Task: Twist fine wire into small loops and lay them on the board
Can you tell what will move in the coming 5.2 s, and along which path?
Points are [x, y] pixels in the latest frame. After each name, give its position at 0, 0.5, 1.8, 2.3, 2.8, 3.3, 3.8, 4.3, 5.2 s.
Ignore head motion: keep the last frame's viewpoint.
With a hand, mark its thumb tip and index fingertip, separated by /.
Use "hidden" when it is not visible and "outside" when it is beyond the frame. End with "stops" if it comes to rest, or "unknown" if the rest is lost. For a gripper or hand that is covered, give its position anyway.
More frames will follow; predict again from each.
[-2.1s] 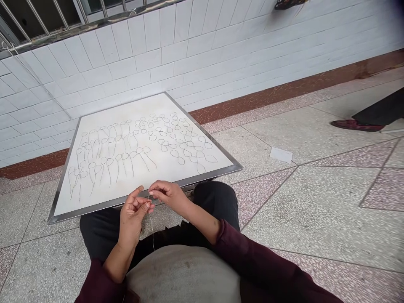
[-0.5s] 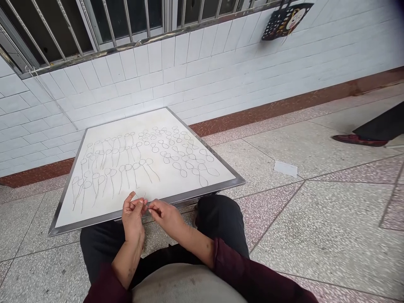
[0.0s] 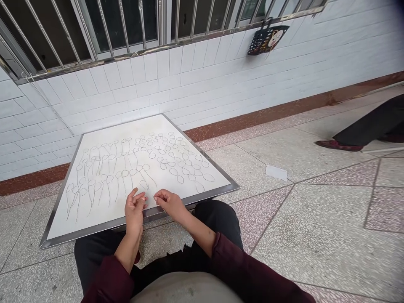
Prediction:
fine wire loop with twisted stem: [150, 197] [160, 178] [159, 171] [158, 170] [155, 171] stops
fine wire loop: [180, 176] [180, 176] [180, 176] [180, 176] [180, 176] [180, 176] [180, 176] [184, 175] [161, 192]
left hand: [143, 195]/[137, 189] [131, 205]/[130, 199] [132, 211]/[133, 207] [133, 211]/[134, 207] [133, 210]/[135, 206] [135, 215]/[138, 211] [144, 212]/[147, 206] [156, 197]/[157, 190] [155, 190]/[151, 183]
right hand: [155, 197]/[154, 199] [162, 179]/[162, 181] [159, 180]/[160, 179] [160, 178]/[158, 177] [160, 179]/[157, 176] [182, 194]/[177, 193] [182, 176]/[183, 178] [186, 178]/[186, 180] [166, 193]/[164, 192]

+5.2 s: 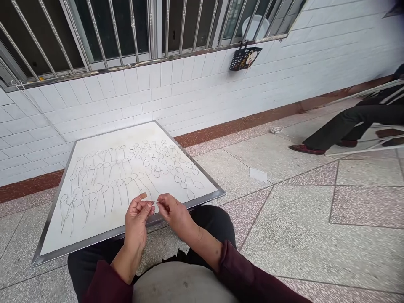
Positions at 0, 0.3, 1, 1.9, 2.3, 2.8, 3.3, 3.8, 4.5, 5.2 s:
fine wire loop: [155, 203] [152, 207] [141, 210] [137, 213] [137, 216] [145, 213] [145, 213] [144, 213] [144, 215] [141, 215]
left hand: [150, 202]/[146, 195] [148, 208]/[143, 198] [136, 207]/[130, 197] [128, 206]/[120, 196] [129, 206]/[120, 195] [144, 212]/[134, 199] [144, 210]/[135, 198] [142, 211]/[131, 199] [141, 212]/[133, 200] [138, 210]/[132, 200]
right hand: [160, 204]/[158, 203] [157, 208]/[152, 207] [152, 218]/[149, 208] [153, 229]/[145, 225] [151, 230]/[142, 231] [147, 219]/[147, 222] [147, 220]/[147, 225] [148, 221]/[146, 223] [146, 222]/[139, 222] [147, 223]/[138, 221]

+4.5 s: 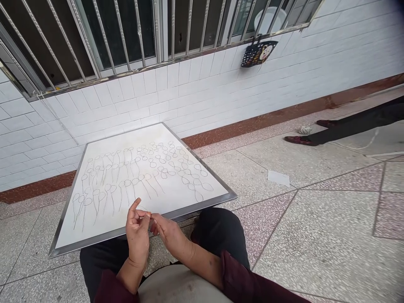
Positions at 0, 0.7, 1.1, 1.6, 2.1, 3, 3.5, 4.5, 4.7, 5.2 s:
fine wire loop: [150, 215] [148, 215] [145, 217] [147, 220] [151, 214] [146, 220] [144, 217] [152, 211] [154, 205] [151, 174]
left hand: [147, 211]/[140, 200] [145, 209]/[139, 200] [139, 208]/[138, 207] [142, 209]/[131, 191] [145, 211]/[135, 197] [137, 209]/[126, 198] [134, 209]/[124, 199] [141, 200]/[135, 194] [141, 200]/[137, 193] [143, 212]/[144, 207]
right hand: [153, 221]/[146, 222] [153, 223]/[145, 220] [157, 225]/[149, 226] [154, 227]/[148, 234] [161, 223]/[154, 216] [158, 232]/[151, 232] [163, 227]/[159, 227] [160, 217]/[157, 220] [161, 206]/[159, 209] [155, 174]/[154, 177]

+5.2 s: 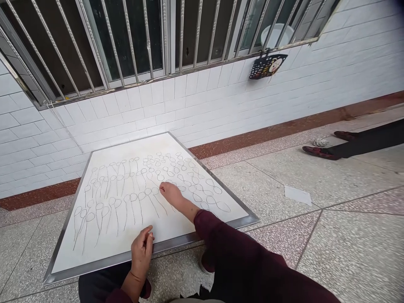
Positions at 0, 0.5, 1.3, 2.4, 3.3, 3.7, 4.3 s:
fine wire loop: [158, 188] [155, 181] [153, 172] [148, 179] stops
fine wire loop: hidden hidden hidden [164, 160] [159, 234] stops
left hand: [150, 235]/[151, 228] [153, 238]/[154, 232] [154, 239]/[156, 235] [153, 239]/[154, 232] [155, 239]/[151, 225] stops
right hand: [163, 189]/[162, 192] [155, 185]/[157, 185] [157, 169]/[158, 169] [166, 160]/[163, 159] [165, 238]/[160, 236] [165, 240]/[161, 239] [165, 239]/[162, 241]

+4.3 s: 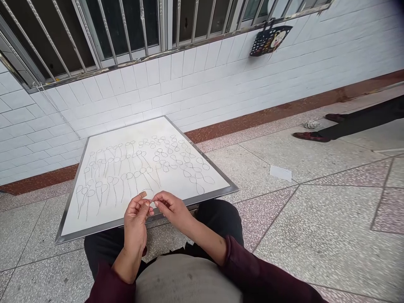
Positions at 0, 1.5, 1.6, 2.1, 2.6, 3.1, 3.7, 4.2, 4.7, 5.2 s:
fine wire loop: [151, 199] [149, 201] [148, 202] [153, 204] [151, 205] [153, 205] [151, 203] [150, 203] [148, 203] [150, 208]
left hand: [148, 201]/[145, 193] [148, 203]/[133, 190] [147, 203]/[130, 190] [149, 204]/[139, 191] [148, 203]/[141, 192] [148, 203]/[142, 192] [150, 205]/[142, 192] [149, 204]/[140, 192] [145, 202]/[138, 193] [145, 205]/[140, 195]
right hand: [156, 202]/[153, 203] [152, 204]/[149, 211] [156, 199]/[151, 206] [154, 205]/[156, 206] [155, 205]/[154, 205] [155, 204]/[155, 206] [152, 208]/[154, 211] [153, 208]/[156, 208] [158, 203]/[153, 208] [166, 215]/[159, 216]

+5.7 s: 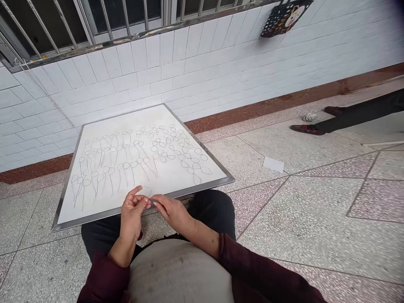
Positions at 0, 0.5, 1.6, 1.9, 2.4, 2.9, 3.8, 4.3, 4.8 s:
fine wire loop: [150, 198] [147, 195] [145, 197] [144, 198] [144, 198] [141, 198] [141, 198] [151, 196] [153, 196]
left hand: [148, 196]/[142, 187] [145, 196]/[139, 186] [140, 195]/[134, 188] [138, 195]/[132, 187] [139, 195]/[133, 188] [133, 193]/[126, 186] [133, 193]/[127, 186] [149, 199]/[142, 186] [147, 198]/[141, 186]
right hand: [156, 203]/[150, 200] [154, 200]/[149, 198] [154, 204]/[152, 204] [157, 204]/[153, 206] [155, 206]/[149, 204] [159, 206]/[154, 205] [161, 205]/[157, 206] [153, 190]/[150, 190] [155, 188]/[152, 190]

